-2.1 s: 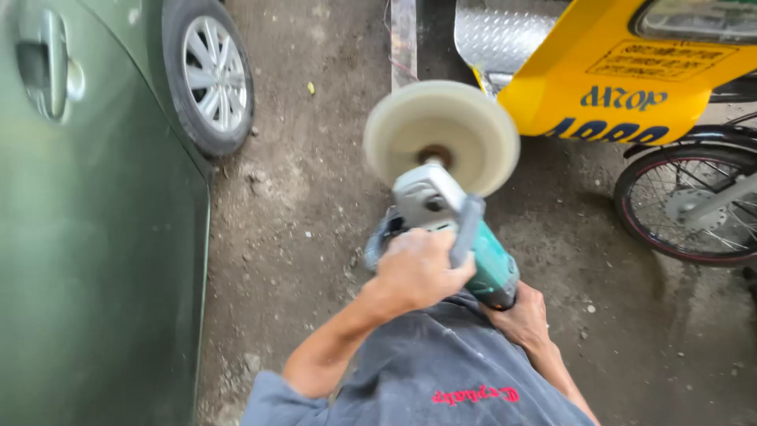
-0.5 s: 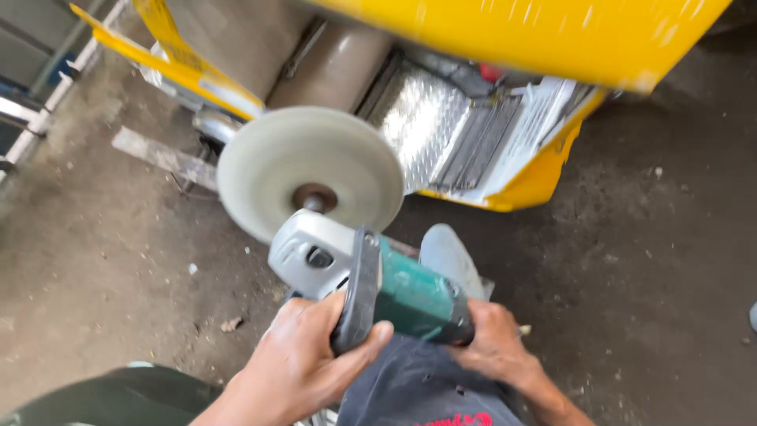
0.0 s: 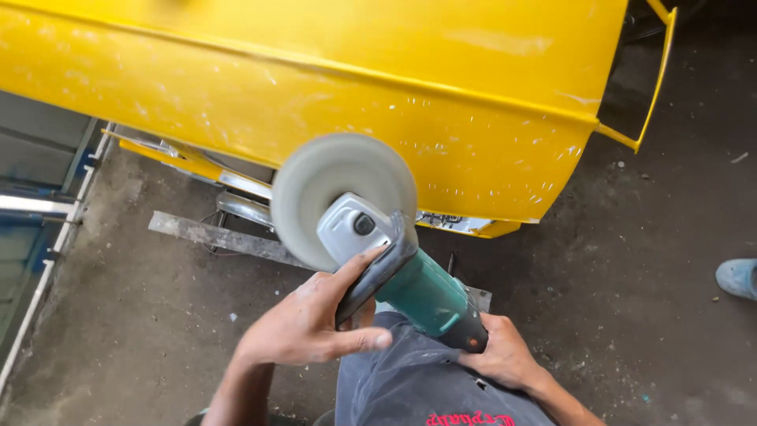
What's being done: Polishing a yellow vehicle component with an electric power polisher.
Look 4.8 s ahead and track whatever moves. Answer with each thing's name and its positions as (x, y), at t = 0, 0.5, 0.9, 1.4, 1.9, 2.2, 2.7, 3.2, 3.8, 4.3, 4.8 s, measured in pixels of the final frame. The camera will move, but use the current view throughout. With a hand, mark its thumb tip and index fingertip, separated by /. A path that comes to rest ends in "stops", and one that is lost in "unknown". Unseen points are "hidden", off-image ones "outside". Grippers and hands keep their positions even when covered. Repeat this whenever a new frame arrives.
teal electric polisher with round pad: (376, 246) (471, 224) (487, 216) (539, 235) (563, 251) (542, 237) (523, 225) (592, 247) (632, 276) (629, 276) (601, 275)
left hand: (397, 336)/(393, 263) (488, 250)/(494, 199) (505, 241)/(510, 195) (497, 238)/(474, 234) (518, 237)/(506, 238) (489, 224)/(491, 220) (461, 228)/(453, 243) (556, 269)/(540, 275) (596, 292)/(579, 290) (590, 289)/(577, 283) (562, 283)/(547, 280)
right hand: (464, 355)/(468, 339) (501, 360)/(506, 348) (502, 363)/(510, 356) (534, 392)/(540, 379) (568, 423)/(571, 414) (560, 406)/(568, 402) (579, 362)/(582, 351) (667, 376)/(666, 363) outside/(688, 410) outside/(666, 412) (634, 424)/(637, 405)

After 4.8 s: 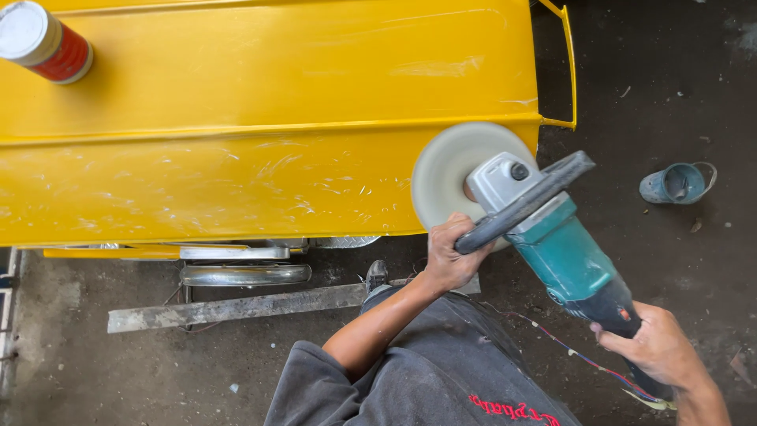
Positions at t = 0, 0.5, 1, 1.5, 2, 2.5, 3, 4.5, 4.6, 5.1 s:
teal electric polisher with round pad: (530, 217) (467, 207) (412, 192) (471, 158) (483, 141) (421, 123) (479, 139) (486, 182) (496, 184) (488, 188)
left hand: (494, 241)/(480, 243) (428, 233)/(420, 236) (378, 220)/(366, 230) (432, 183)/(413, 186) (440, 157)/(428, 154) (380, 144)/(360, 147) (442, 160)/(425, 157) (477, 221)/(459, 224) (493, 221)/(475, 223) (465, 254)/(473, 241)
right hand: (602, 340)/(600, 321) (531, 320)/(537, 310) (472, 291)/(482, 280) (486, 269)/(497, 263) (483, 260)/(493, 255) (441, 242)/(456, 232) (475, 249)/(489, 248) (466, 276)/(477, 274) (470, 276)/(479, 279) (464, 274)/(475, 264)

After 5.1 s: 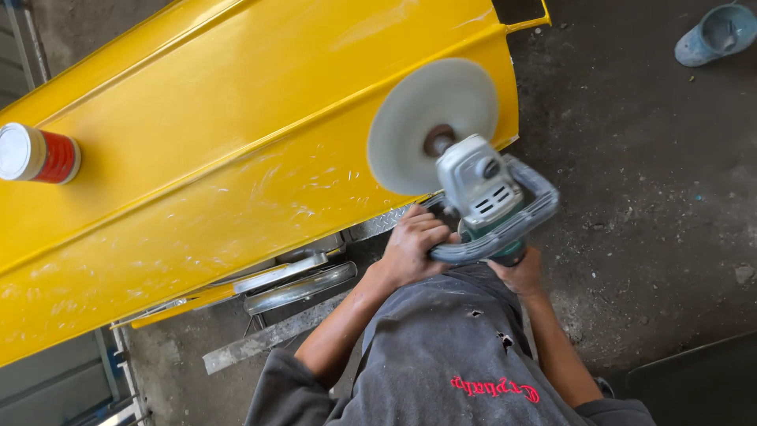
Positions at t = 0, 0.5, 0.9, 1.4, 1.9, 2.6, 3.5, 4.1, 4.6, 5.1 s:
teal electric polisher with round pad: (467, 172) (381, 210) (407, 206) (433, 199) (429, 201) (462, 191) (493, 144) (515, 114) (481, 139) (435, 150)
left hand: (447, 257)/(449, 242) (385, 273)/(366, 284) (405, 269)/(384, 279) (426, 257)/(407, 268) (419, 251)/(401, 266) (430, 220)/(428, 220) (448, 161)/(444, 175) (476, 137)/(474, 130) (441, 161)/(440, 155) (389, 173)/(392, 179)
right hand: (486, 259)/(494, 246) (454, 265)/(460, 241) (464, 275)/(474, 259) (480, 280)/(490, 267) (492, 285)/(503, 268) (549, 284)/(555, 259) (610, 216)/(615, 200) (655, 175)/(660, 166) (606, 214)/(617, 210) (550, 230)/(560, 216)

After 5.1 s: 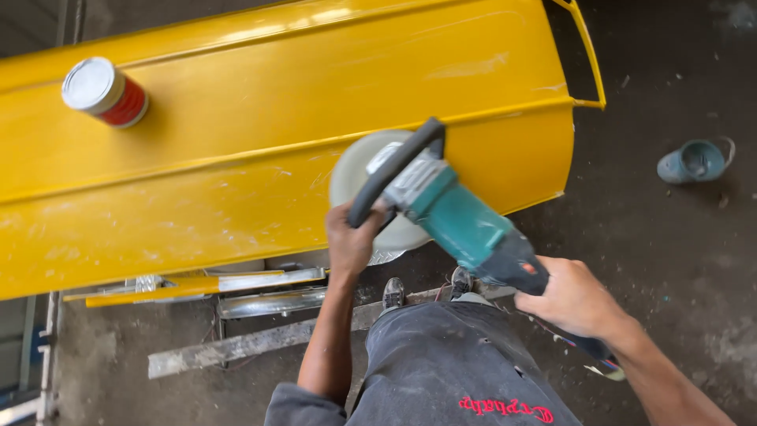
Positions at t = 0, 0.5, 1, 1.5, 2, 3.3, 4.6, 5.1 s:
teal electric polisher with round pad: (428, 196) (435, 204) (500, 195) (484, 213) (350, 221) (346, 201) (401, 210) (284, 198)
left hand: (381, 207)/(381, 213) (383, 216)/(381, 231) (464, 209)/(459, 207) (444, 225)/(440, 221) (301, 240)/(297, 246) (297, 238)/(281, 235) (353, 228)/(344, 223) (240, 226)/(235, 232)
right hand: (517, 298)/(527, 286) (516, 302)/(517, 285) (544, 312)/(555, 299) (521, 331)/(536, 324) (399, 328)/(412, 314) (374, 299)/(386, 289) (401, 329)/(416, 326) (344, 296)/(360, 278)

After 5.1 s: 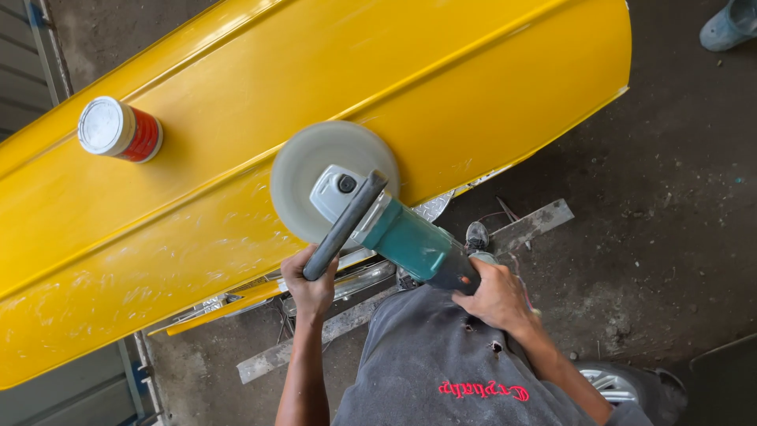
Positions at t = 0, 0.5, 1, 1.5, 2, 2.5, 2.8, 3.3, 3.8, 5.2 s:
teal electric polisher with round pad: (364, 213) (500, 180) (501, 163) (437, 165) (491, 165) (580, 159) (527, 171) (409, 197) (352, 204) (390, 228)
left hand: (335, 255)/(331, 262) (458, 196)/(456, 193) (451, 167)/(450, 165) (376, 182)/(378, 201) (432, 178)/(429, 192) (543, 166)/(539, 153) (511, 204)/(506, 197) (380, 241)/(377, 234) (326, 266)/(308, 268) (382, 302)/(369, 309)
right hand: (454, 296)/(463, 273) (568, 307)/(575, 288) (588, 278)/(606, 282) (542, 249)/(553, 231) (595, 255)/(604, 245) (662, 289)/(664, 283) (582, 297)/(583, 286) (469, 297)/(469, 287) (418, 289)/(423, 268) (438, 289)/(445, 279)

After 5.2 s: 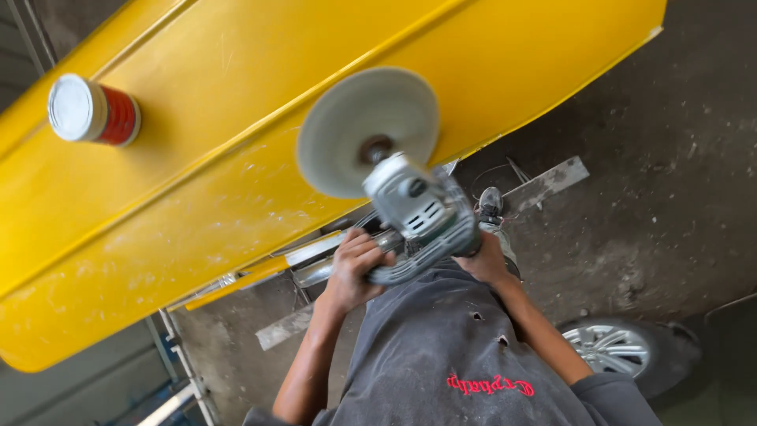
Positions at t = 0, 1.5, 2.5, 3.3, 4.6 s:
teal electric polisher with round pad: (400, 183) (423, 189) (402, 189) (469, 160) (422, 161)
left hand: (390, 260)/(377, 267) (413, 257)/(396, 266) (396, 250)/(376, 261) (468, 222)/(448, 229) (400, 218)/(387, 223)
right hand: (450, 250)/(457, 240) (471, 266)/(480, 254) (461, 261)/(466, 242) (490, 265)/(497, 258) (492, 259)/(495, 243)

